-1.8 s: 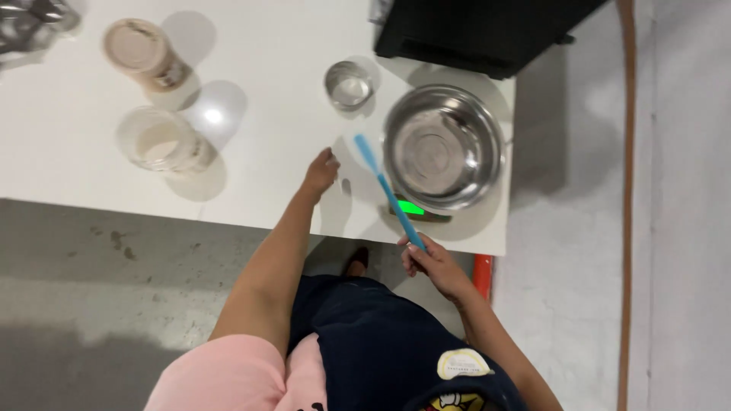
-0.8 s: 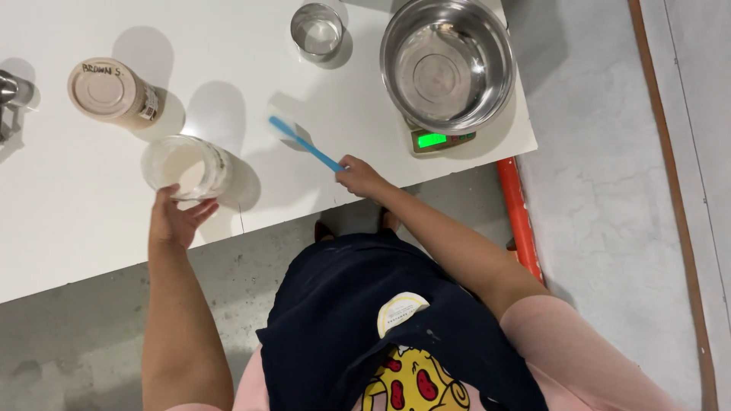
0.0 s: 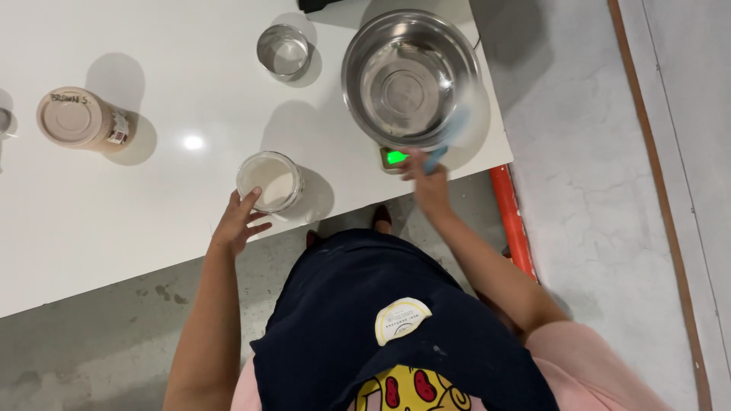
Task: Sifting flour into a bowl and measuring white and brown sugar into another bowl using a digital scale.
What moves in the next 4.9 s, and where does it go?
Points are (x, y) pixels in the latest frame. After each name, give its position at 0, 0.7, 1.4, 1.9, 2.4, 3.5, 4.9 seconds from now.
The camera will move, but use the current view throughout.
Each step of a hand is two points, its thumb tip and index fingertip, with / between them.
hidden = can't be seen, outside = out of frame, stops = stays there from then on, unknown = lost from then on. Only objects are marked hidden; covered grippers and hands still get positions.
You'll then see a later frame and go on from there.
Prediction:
blue-handled silicone spatula: (445, 142) (469, 125) (467, 120) (451, 88) (276, 182) (333, 66) (356, 133)
clear jar of white sugar: (272, 185) (270, 189) (268, 190) (266, 191) (276, 217) (281, 163) (306, 137)
left hand: (260, 187)/(246, 187) (254, 193)/(240, 192) (253, 194)/(242, 192) (254, 196)/(239, 195) (280, 212)/(269, 208) (237, 154)/(277, 133) (265, 112)/(291, 104)
right hand: (414, 152)/(398, 151) (430, 161)/(435, 156) (432, 160)/(435, 155) (424, 145)/(414, 148) (302, 198)/(305, 175) (343, 148)/(340, 118) (389, 131)/(396, 130)

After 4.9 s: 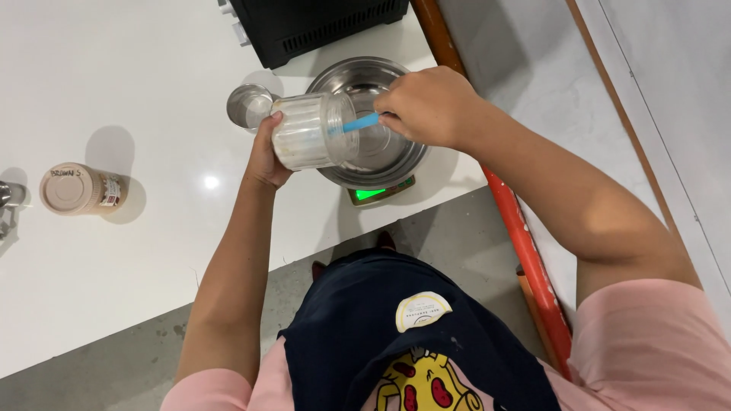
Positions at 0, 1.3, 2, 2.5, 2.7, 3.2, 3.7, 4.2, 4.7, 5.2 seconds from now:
blue-handled silicone spatula: (358, 123) (377, 104) (369, 113) (372, 104) (381, 91) (413, 78) (407, 150) (233, 160) (241, 153) (251, 141)
clear jar of white sugar: (313, 131) (330, 115) (340, 116) (329, 113) (326, 109) (277, 114) (167, 182) (18, 284) (114, 237) (118, 204)
left hand: (275, 114)/(299, 109) (271, 97)/(288, 95) (284, 97)/(299, 98) (271, 96)/(293, 90) (260, 95)/(292, 85) (224, 128)/(269, 98) (191, 185)/(229, 152) (202, 216)/(238, 195) (229, 207)/(254, 204) (228, 195)/(228, 202)
right hand: (387, 119)/(393, 118) (412, 100)/(415, 90) (401, 113)/(391, 112) (407, 105)/(396, 95) (419, 98)/(410, 82) (478, 104)/(466, 99) (440, 167)/(440, 160) (263, 190)/(261, 181) (263, 186)/(260, 177) (265, 169)/(270, 158)

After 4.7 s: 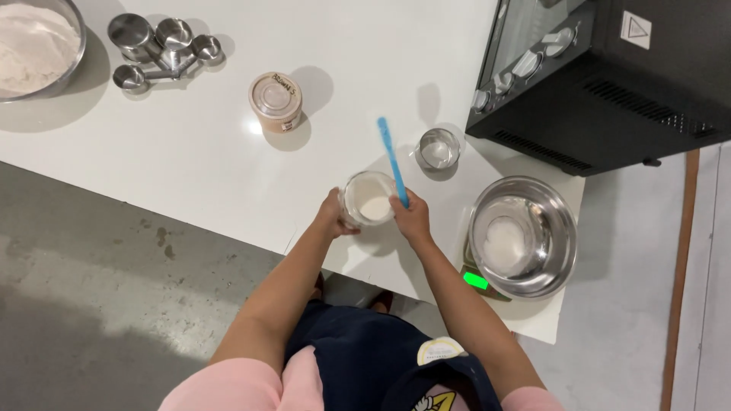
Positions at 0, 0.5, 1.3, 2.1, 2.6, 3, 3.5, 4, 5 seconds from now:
blue-handled silicone spatula: (393, 161) (413, 160) (563, 217) (385, 233) (381, 235) (386, 227) (395, 205) (467, 171) (606, 258)
clear jar of white sugar: (369, 200) (391, 182) (474, 222) stops
plastic jar of brown sugar: (278, 106) (278, 106) (303, 130) (426, 267) (419, 246) (426, 246) (419, 249) (404, 259) (498, 222)
round labelled brown sugar jar lid: (275, 96) (275, 96) (298, 120) (433, 263) (439, 246) (444, 245) (453, 249) (481, 226) (543, 291)
left hand: (336, 188)/(351, 198) (340, 177)/(329, 179) (299, 148)/(257, 90) (394, 284)/(384, 236) (407, 268)/(393, 225) (407, 271)/(400, 221) (381, 216)/(406, 220) (366, 217)/(394, 225) (446, 171)/(468, 186)
right hand: (390, 198)/(390, 188) (409, 190)/(412, 181) (548, 256)/(569, 241) (406, 264)/(418, 238) (390, 263)/(420, 221) (398, 261)/(427, 217) (405, 269)/(432, 215) (450, 221)/(466, 191) (633, 299)/(638, 278)

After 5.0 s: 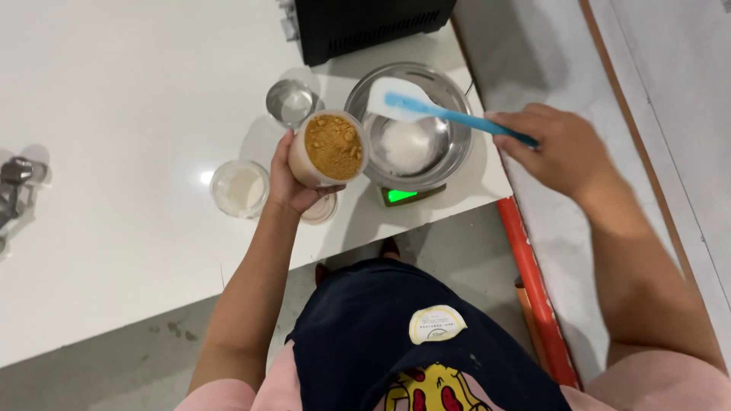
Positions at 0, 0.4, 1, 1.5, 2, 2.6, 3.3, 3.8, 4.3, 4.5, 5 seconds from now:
blue-handled silicone spatula: (451, 116) (405, 128) (401, 120) (411, 111) (434, 87) (418, 93) (409, 109) (428, 85) (402, 104) (409, 105) (420, 97)
plastic jar of brown sugar: (327, 151) (336, 144) (339, 139) (336, 129) (329, 124) (332, 124) (333, 126) (329, 117) (329, 123) (329, 124) (325, 118)
left hand: (281, 130)/(323, 127) (301, 119)/(336, 123) (305, 114)/(336, 118) (300, 106)/(333, 110) (289, 103)/(325, 106) (295, 101)/(330, 106) (298, 104)/(332, 108) (287, 97)/(325, 99) (290, 101)/(325, 103) (289, 103)/(325, 104) (284, 98)/(323, 97)
right hand: (493, 139)/(488, 115) (450, 132)/(438, 117) (443, 118)/(437, 114) (453, 111)/(449, 106) (484, 91)/(479, 70) (464, 98)/(458, 78) (456, 105)/(446, 100) (478, 87)/(470, 70) (448, 100)/(442, 93) (459, 103)/(453, 93) (463, 99)/(457, 80)

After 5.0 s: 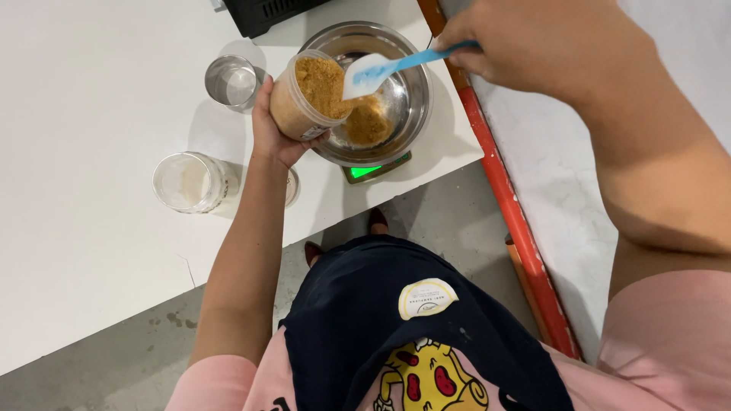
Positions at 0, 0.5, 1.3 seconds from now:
blue-handled silicone spatula: (405, 63) (391, 76) (423, 45)
right hand: (452, 60)/(444, 40) (441, 65)/(428, 57) (480, 43)/(473, 22)

